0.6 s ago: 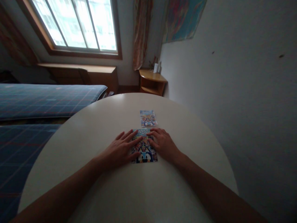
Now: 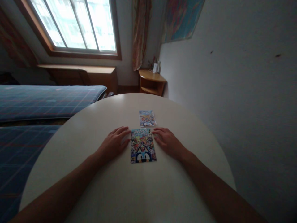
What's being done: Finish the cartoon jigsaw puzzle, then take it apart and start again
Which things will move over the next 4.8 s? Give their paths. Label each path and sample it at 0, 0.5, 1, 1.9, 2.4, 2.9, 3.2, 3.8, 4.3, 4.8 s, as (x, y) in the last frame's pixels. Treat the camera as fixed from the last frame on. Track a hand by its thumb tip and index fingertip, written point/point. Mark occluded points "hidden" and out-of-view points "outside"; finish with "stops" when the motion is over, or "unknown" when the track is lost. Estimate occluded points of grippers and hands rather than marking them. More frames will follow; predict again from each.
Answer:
left hand: (129, 139)/(131, 132) (129, 140)/(131, 130) (135, 138)/(132, 128) (135, 142)/(133, 129) (135, 142)/(133, 129) (135, 143)/(133, 130) (135, 142)/(133, 131) (135, 142)/(133, 130) (132, 138)/(133, 131) (134, 140)/(133, 130)
right hand: (155, 137)/(152, 133) (159, 136)/(160, 127) (157, 134)/(159, 128) (151, 141)/(157, 128) (151, 142)/(157, 128) (150, 141)/(157, 129) (151, 142)/(157, 128) (153, 140)/(157, 128) stops

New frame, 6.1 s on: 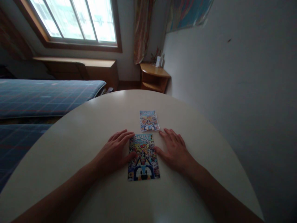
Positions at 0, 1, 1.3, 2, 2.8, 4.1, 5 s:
left hand: (134, 152)/(135, 135) (134, 152)/(135, 136) (133, 147)/(135, 134) (137, 159)/(138, 140) (138, 163)/(138, 140) (138, 158)/(137, 140) (138, 158)/(137, 140)

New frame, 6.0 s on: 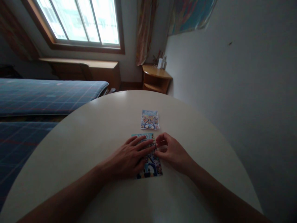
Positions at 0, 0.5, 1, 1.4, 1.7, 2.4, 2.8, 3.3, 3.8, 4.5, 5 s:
small colorful jigsaw piece: hidden hidden hidden hidden hidden hidden hidden (152, 152) (152, 152) (151, 152) (161, 147)
left hand: (146, 159)/(158, 147) (146, 160)/(156, 145) (146, 160)/(154, 144) (146, 160)/(153, 144) (147, 161)/(152, 144) (147, 160)/(154, 145) (147, 160)/(154, 145) (147, 160)/(154, 145) (147, 160)/(154, 145) (147, 160)/(152, 143) (147, 158)/(151, 143)
right hand: (156, 153)/(156, 143) (164, 146)/(163, 140) (158, 154)/(156, 155) (155, 154)/(152, 153) (153, 156)/(150, 161) (153, 155)/(150, 160) (154, 152)/(157, 160) (153, 155)/(152, 155) (154, 156)/(151, 156) (151, 153)/(152, 158) (161, 145)/(164, 150)

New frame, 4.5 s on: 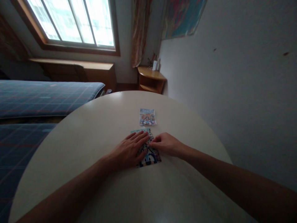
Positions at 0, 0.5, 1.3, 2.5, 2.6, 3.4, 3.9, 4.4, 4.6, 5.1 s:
small colorful jigsaw piece: (150, 145) (158, 140) hidden hidden hidden hidden hidden hidden hidden hidden
small colorful jigsaw piece: hidden hidden hidden hidden hidden hidden (147, 143) (150, 138) (150, 137) (146, 140)
left hand: (147, 152)/(151, 137) (146, 150)/(150, 137) (148, 150)/(151, 137) (148, 151)/(151, 137) (148, 151)/(151, 137) (147, 150)/(150, 137) (147, 150)/(150, 137) (146, 150)/(151, 136) (145, 150)/(150, 136) (144, 141)/(143, 140)
right hand: (150, 145)/(151, 150) (159, 139)/(162, 143) (151, 149)/(151, 152) (149, 148)/(149, 150) (149, 148)/(148, 150) (147, 147)/(147, 150) (149, 144)/(148, 147) (151, 140)/(149, 138) (151, 139)/(149, 135) (147, 142)/(143, 138)

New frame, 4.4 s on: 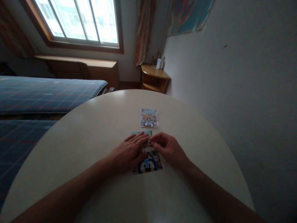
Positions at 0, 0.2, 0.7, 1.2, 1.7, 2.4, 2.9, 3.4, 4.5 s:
small colorful jigsaw piece: hidden hidden hidden hidden hidden hidden (162, 142) (162, 143) (148, 147)
small colorful jigsaw piece: (150, 141) (150, 140) (146, 143) (144, 146) (145, 148) hidden hidden hidden hidden
left hand: (146, 154)/(151, 138) (145, 154)/(151, 138) (144, 144)/(143, 143) (140, 147)/(142, 146) (136, 148)/(140, 138) (137, 148)/(140, 138) (140, 149)/(145, 143) (140, 156)/(147, 156) (139, 156)/(145, 157)
right hand: (151, 144)/(150, 141) (152, 143)/(149, 138) (147, 146)/(143, 141) (148, 150)/(144, 146) (148, 152)/(145, 148) (145, 167)/(142, 151) (165, 141)/(163, 138) (163, 146)/(160, 143) (150, 149)/(147, 148)

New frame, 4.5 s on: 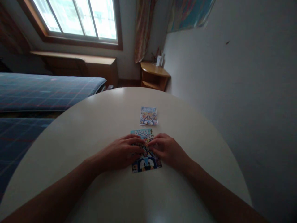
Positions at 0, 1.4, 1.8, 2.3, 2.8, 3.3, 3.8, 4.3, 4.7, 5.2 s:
small jigsaw edge piece: (162, 141) (162, 141) (162, 141) (162, 141) (162, 141) (161, 141) (160, 141) (157, 147) (157, 147) hidden
left hand: (138, 155)/(145, 155) (139, 154)/(145, 152) (139, 154)/(146, 151) (140, 154)/(146, 151) (139, 154)/(146, 151) (140, 154)/(148, 147) stops
right hand: (150, 148)/(147, 146) (163, 144)/(160, 139) (164, 143)/(160, 140) (164, 142)/(163, 142) (164, 141)/(163, 141) (163, 143)/(161, 140) (163, 142)/(162, 142) (157, 149)/(157, 147) (157, 149)/(156, 145) (159, 154)/(152, 149)

